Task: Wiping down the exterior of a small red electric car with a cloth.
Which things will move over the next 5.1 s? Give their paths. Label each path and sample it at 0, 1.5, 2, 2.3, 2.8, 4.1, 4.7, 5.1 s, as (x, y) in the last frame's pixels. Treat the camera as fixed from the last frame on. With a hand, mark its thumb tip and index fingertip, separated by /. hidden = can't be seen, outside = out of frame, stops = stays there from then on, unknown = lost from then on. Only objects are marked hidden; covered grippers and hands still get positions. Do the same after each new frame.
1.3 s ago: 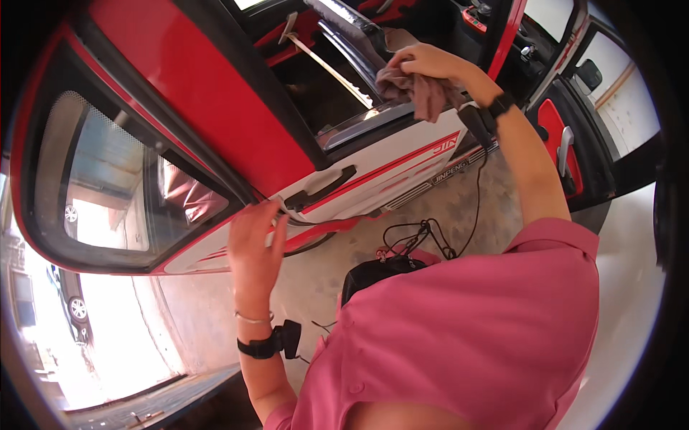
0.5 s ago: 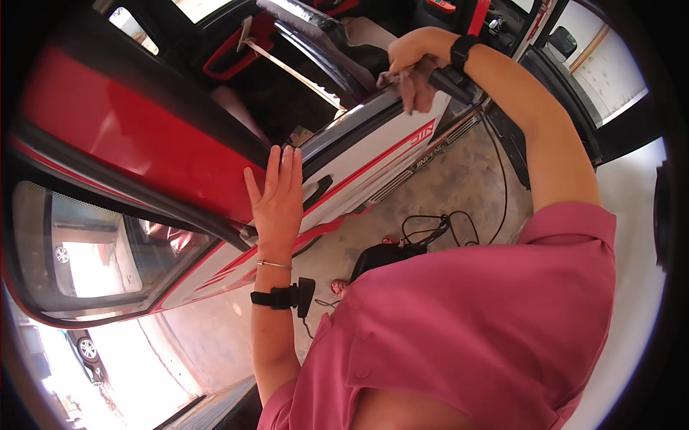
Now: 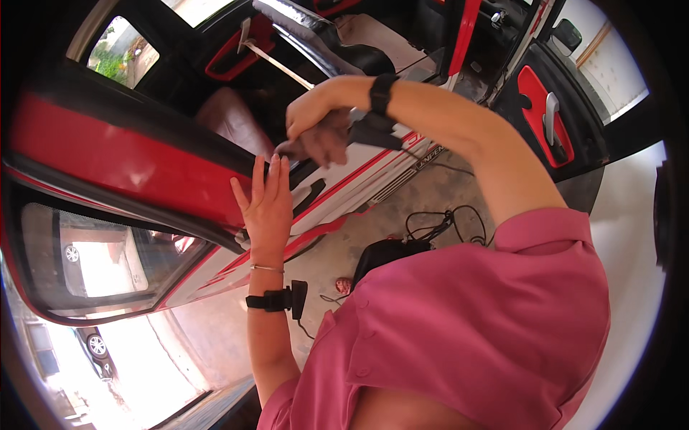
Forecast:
gray-brown cleaning cloth: (321, 140) (328, 130) (438, 94) (420, 99) (392, 118) (165, 155) (251, 133) (322, 172)
left hand: (282, 188)/(282, 164) (283, 188)/(279, 164) (289, 186)/(282, 162) (290, 187)/(283, 163) (168, 268)/(145, 261) (128, 270)/(104, 273) (142, 274)/(115, 273) (148, 273)/(133, 267)
right hand: (294, 140)/(306, 146) (339, 145)/(332, 137) (450, 88)/(450, 86) (419, 89)/(424, 87) (380, 125)/(393, 113) (162, 137)/(123, 109) (250, 152)/(249, 128) (310, 175)/(319, 159)

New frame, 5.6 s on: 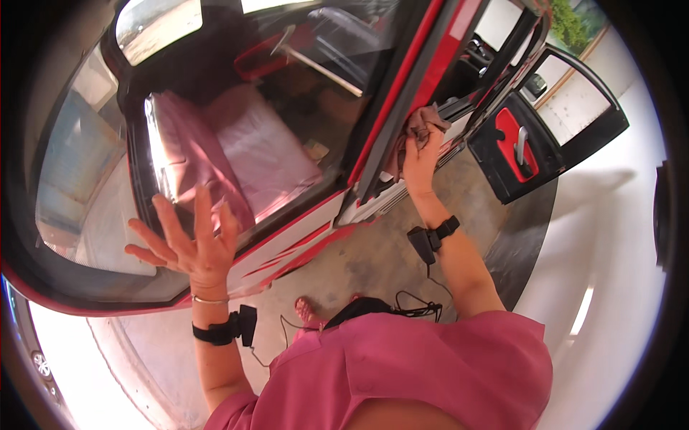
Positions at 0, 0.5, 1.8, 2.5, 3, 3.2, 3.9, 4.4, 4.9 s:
gray-brown cleaning cloth: (420, 131) (467, 14) (383, 146) outside (392, 76) (381, 92) outside (377, 114) (367, 21)
left hand: (223, 203)/(202, 187) (206, 206)/(186, 190) (203, 197)/(178, 180) (206, 201)/(181, 184) (212, 197)/(188, 178) (209, 198)/(187, 179) (33, 268)/(13, 240) (34, 264)/(20, 232) (37, 265)/(18, 227)
right hand: (411, 137)/(423, 123) (467, 16)/outside (374, 163)/(383, 149) outside (390, 98)/(401, 86) (383, 112)/(385, 102) outside (358, 135)/(379, 106) (353, 40)/(397, 6)

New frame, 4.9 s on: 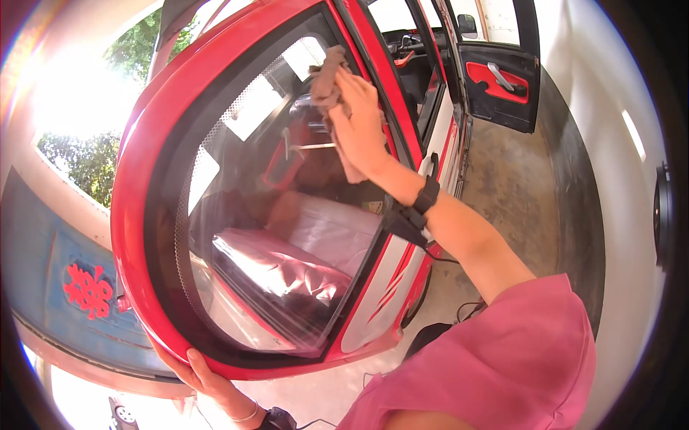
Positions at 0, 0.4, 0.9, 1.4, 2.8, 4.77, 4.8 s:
gray-brown cleaning cloth: (333, 91) (271, 209) (348, 128) (346, 108) (310, 278) (327, 278) (329, 270)
right hand: (335, 106)/(338, 73) (283, 245)/(254, 230) (355, 144)/(348, 118) (353, 124)/(346, 98) (319, 299)/(295, 306) (340, 295)/(320, 302) (342, 288)/(322, 295)

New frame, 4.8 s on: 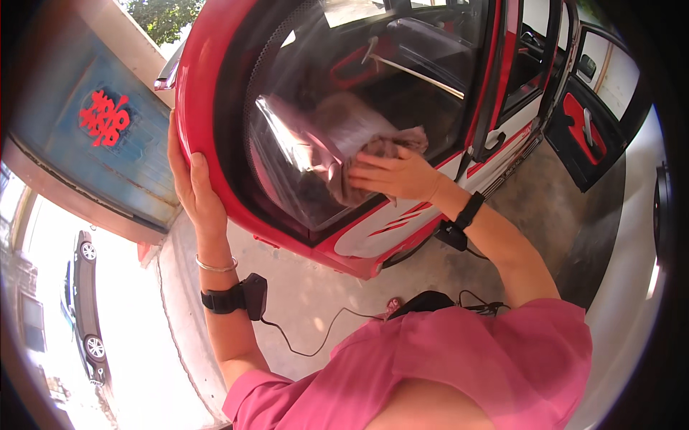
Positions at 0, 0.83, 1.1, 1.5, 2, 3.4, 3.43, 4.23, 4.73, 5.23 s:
gray-brown cleaning cloth: (371, 164) (265, 126) (303, 201) (381, 164) (453, 118) (420, 179) (424, 178) (428, 181) (363, 220) (421, 185)
left hand: (193, 147)/(174, 117) (177, 148)/(172, 113) (180, 145)/(172, 111) (173, 148)/(165, 118) (165, 155)/(164, 126) (200, 180)/(169, 138) (200, 180)/(169, 138) (203, 174)/(176, 134) unknown
right hand: (373, 188)/(352, 183) (262, 166)/(236, 146) (305, 224)/(277, 218) (380, 184)/(361, 171) (452, 112)/(465, 97) (422, 170)/(437, 159) (426, 167)/(439, 156) (436, 172)/(439, 163) (359, 209)/(373, 197) (426, 174)/(427, 168)

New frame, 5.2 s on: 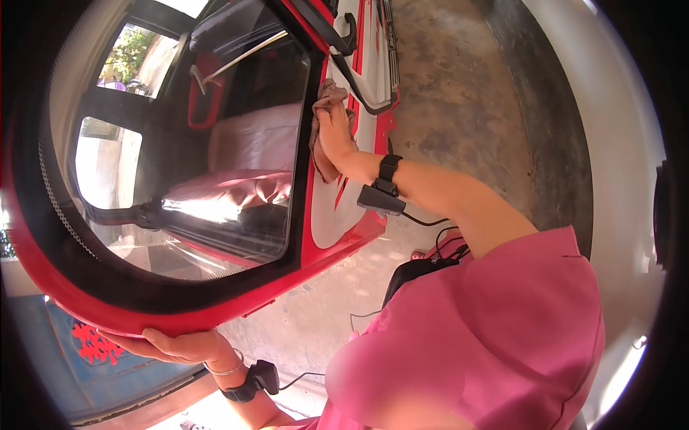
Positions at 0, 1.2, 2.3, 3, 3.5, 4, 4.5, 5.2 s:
gray-brown cleaning cloth: (327, 124) (350, 102) (343, 178) (354, 104) (363, 126) (344, 208) (354, 149) (369, 130)
left hand: (139, 329)/(100, 324) (138, 334)/(99, 325) (136, 324)/(100, 317) (144, 340)/(109, 334) (159, 338)/(107, 328) unknown
right hand: (320, 111)/(316, 106) (352, 89)/(351, 93) (340, 161)/(345, 161) (351, 92)/(357, 93) (358, 117)/(360, 118) (337, 204)/(338, 194) (347, 148)/(351, 139) (370, 119)/(363, 124)

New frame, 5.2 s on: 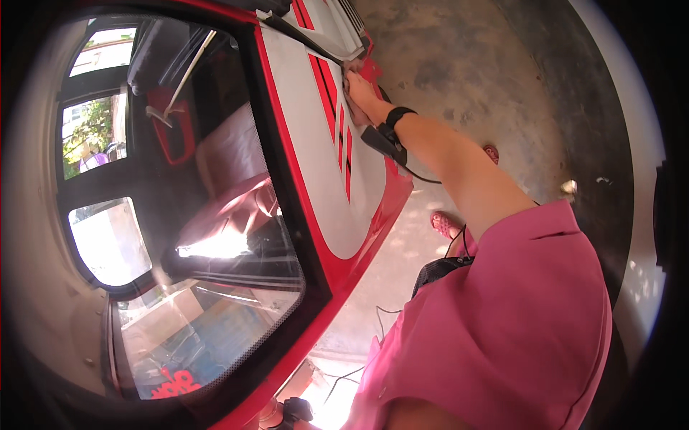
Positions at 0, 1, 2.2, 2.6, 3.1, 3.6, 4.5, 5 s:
gray-brown cleaning cloth: (354, 86) (325, 171) (348, 222) (378, 203) (397, 189) (398, 193) (381, 127) (385, 198)
right hand: (349, 74)/(344, 82) (311, 164)/(302, 156) (341, 239)/(334, 231) (374, 207)/(370, 198) (391, 185)/(390, 180) (405, 188)/(405, 185) (375, 129)/(374, 120) (376, 195)/(378, 180)

